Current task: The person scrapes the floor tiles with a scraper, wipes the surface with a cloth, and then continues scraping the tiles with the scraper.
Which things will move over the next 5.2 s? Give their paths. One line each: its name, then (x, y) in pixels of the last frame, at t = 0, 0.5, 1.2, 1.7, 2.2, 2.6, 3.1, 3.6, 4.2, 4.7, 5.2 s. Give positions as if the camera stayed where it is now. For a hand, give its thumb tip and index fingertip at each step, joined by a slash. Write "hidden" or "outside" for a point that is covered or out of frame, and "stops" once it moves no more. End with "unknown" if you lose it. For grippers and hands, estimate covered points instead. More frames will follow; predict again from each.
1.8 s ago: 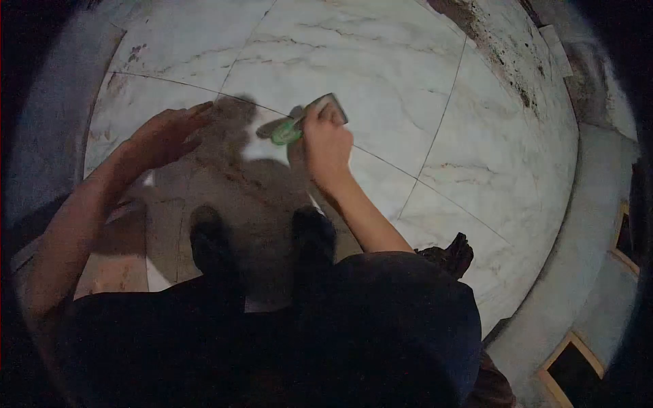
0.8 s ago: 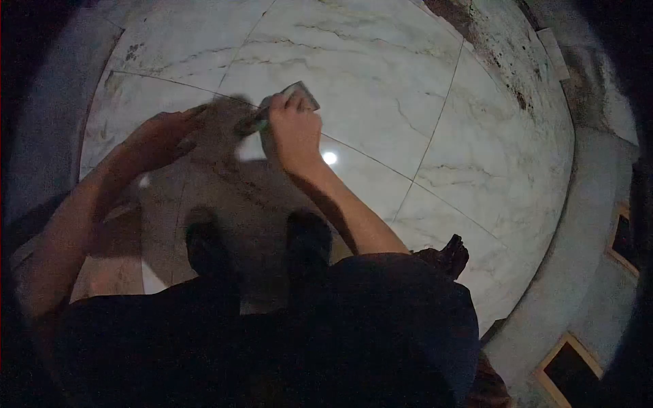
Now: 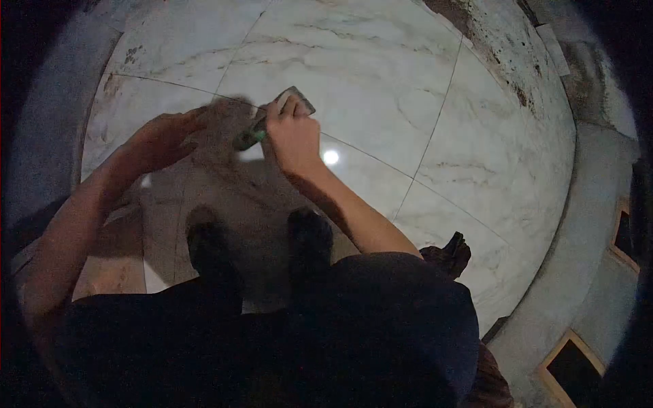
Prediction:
green-handled metal scraper: (273, 119) (298, 102) (299, 106) (308, 108) (345, 96) (323, 124) (369, 113) (385, 119) (395, 125) (382, 156) (398, 150)
left hand: (190, 145)/(199, 123) (187, 152)/(198, 129) (190, 157)/(197, 138) (191, 156)/(201, 133) (192, 154)/(199, 132) (189, 155)/(198, 131) (188, 152)/(197, 130) (192, 152)/(204, 128) (192, 155)/(202, 130) (193, 156)/(201, 132) (190, 163)/(198, 140)
right hand: (282, 117)/(285, 107) (302, 110)/(307, 100) (305, 109)/(305, 93) (315, 110)/(313, 93) (341, 108)/(349, 97) (336, 126)/(336, 116) (366, 118)/(375, 109) (381, 126)/(384, 115) (392, 136)/(398, 120) (386, 158)/(384, 142) (401, 155)/(398, 139)

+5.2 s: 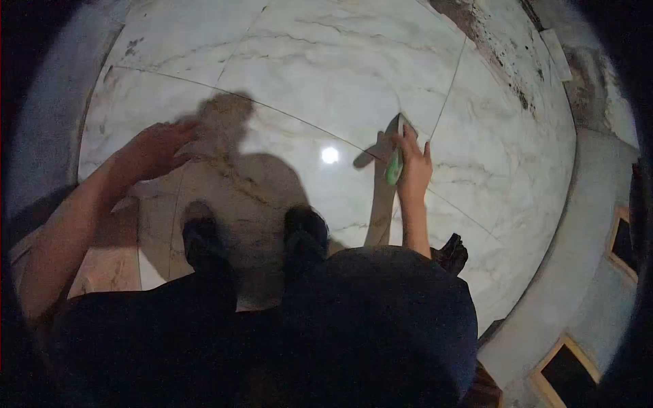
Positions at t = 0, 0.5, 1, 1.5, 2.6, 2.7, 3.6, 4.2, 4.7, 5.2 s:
green-handled metal scraper: (397, 149) (406, 147) (404, 174) (408, 182) (413, 168) (406, 181) (440, 125) (425, 137) (398, 158) (417, 161)
left hand: (186, 157)/(194, 134) (183, 147)/(193, 125) (189, 135)/(198, 112) (183, 145)/(189, 119) (182, 141)/(189, 116) (182, 139)/(188, 115) (203, 71)/(215, 44) (333, 18)/(337, 0) (440, 27)/(440, 14) (398, 54)/(400, 34)
right hand: (400, 155)/(398, 138) (404, 154)/(402, 139) (404, 174)/(401, 158) (407, 178)/(405, 164) (412, 164)/(409, 145) (410, 170)/(408, 154) (438, 125)/(440, 111) (425, 131)/(428, 124) (406, 142)/(407, 130) (414, 160)/(411, 137)

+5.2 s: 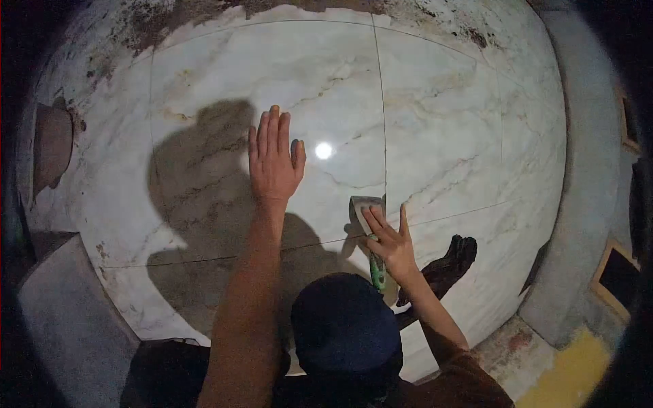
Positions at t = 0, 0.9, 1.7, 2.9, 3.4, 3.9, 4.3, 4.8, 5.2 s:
green-handled metal scraper: (372, 242) (388, 48) (376, 85) (402, 62) (394, 77) (391, 65) (389, 59) (385, 60) (390, 68)
right hand: (371, 237)/(357, 223) (383, 45)/(368, 29) (372, 88)/(357, 65) (396, 67)/(387, 57) (396, 77)/(386, 70) (390, 68)/(381, 59) (385, 64)/(378, 52) (384, 64)/(379, 55) (386, 69)/(382, 58)

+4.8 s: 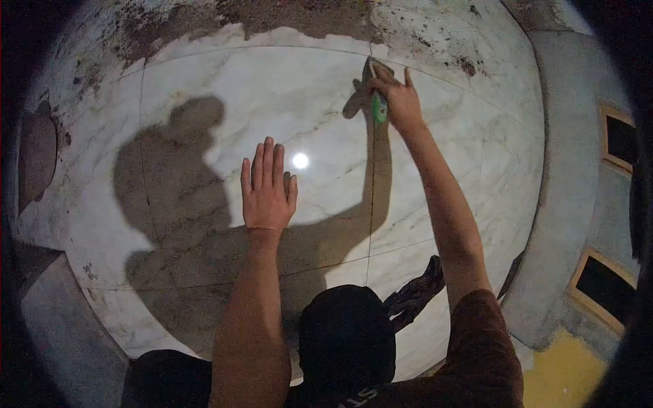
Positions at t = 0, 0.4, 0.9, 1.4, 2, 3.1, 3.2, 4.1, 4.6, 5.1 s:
green-handled metal scraper: (379, 92) (383, 99) (380, 129) (376, 286) (416, 294) (386, 319) (387, 322) (415, 280) (410, 272) (440, 306)
dark brown cloth: (416, 294) (416, 294) (416, 294) (416, 294) (416, 294) (430, 333) (427, 329) (428, 324) (423, 311) (424, 316)
left hand: (290, 176)/(279, 145) (290, 177)/(277, 147) (294, 178)/(283, 151) (295, 181)/(289, 155) (328, 207)/(339, 176) (384, 310)/(417, 287) (380, 306)/(412, 282) (397, 277)/(415, 260) (397, 280)/(403, 264) (398, 279)/(408, 257)
right hand: (378, 95)/(374, 86) (379, 100)/(376, 89) (381, 128)/(373, 116) (375, 285)/(376, 276) (414, 296)/(416, 289) (386, 319)/(388, 315) (387, 322)/(387, 318) (402, 290)/(419, 282) (403, 294)/(415, 276) (438, 320)/(437, 310)

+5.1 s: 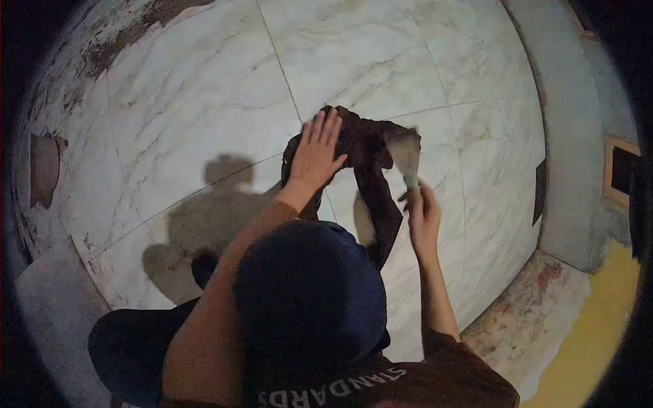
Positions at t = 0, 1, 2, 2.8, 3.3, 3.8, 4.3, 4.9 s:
green-handled metal scraper: (409, 171) (374, 187) (367, 184) (323, 201) (288, 173) (252, 160) (233, 137) (259, 159)
dark brown cloth: (352, 153) (355, 160) (354, 158) (368, 200) stops
left hand: (345, 155)/(340, 121) (340, 151)/(336, 125) (341, 151)/(337, 125) (295, 92)/(283, 89) (102, 133)/(103, 127) (117, 124)/(118, 118) (119, 137)/(116, 132) (132, 140)/(132, 125)
right hand: (414, 191)/(411, 181) (379, 198)/(374, 208) (372, 219)/(372, 191) (340, 229)/(335, 203) (293, 189)/(290, 168) (260, 169)/(252, 152) (242, 153)/(234, 135) (269, 177)/(260, 163)

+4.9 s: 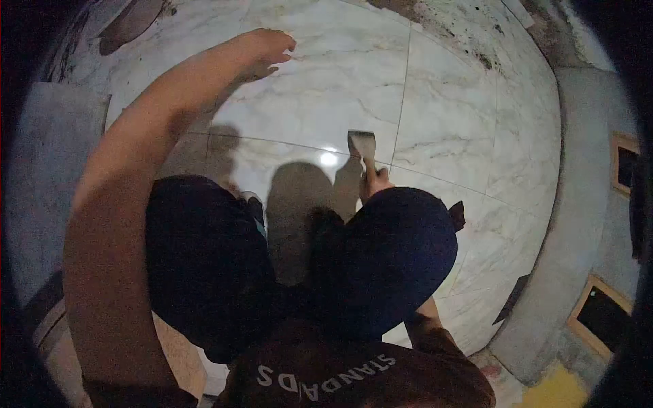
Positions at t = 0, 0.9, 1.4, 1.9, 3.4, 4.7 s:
green-handled metal scraper: (366, 157) (360, 171) (355, 150) (345, 135) (324, 154) (297, 143)
left hand: (284, 62)/(290, 50) (289, 64)/(288, 52) (302, 58)/(298, 47) (302, 56)/(303, 45) (265, 50)/(262, 41) (247, 51)/(242, 42)
right hand: (365, 175)/(366, 160) (361, 184)/(360, 166) (354, 169)/(356, 150) (350, 159)/(348, 137) (335, 177)/(328, 157) (314, 160)/(303, 141)

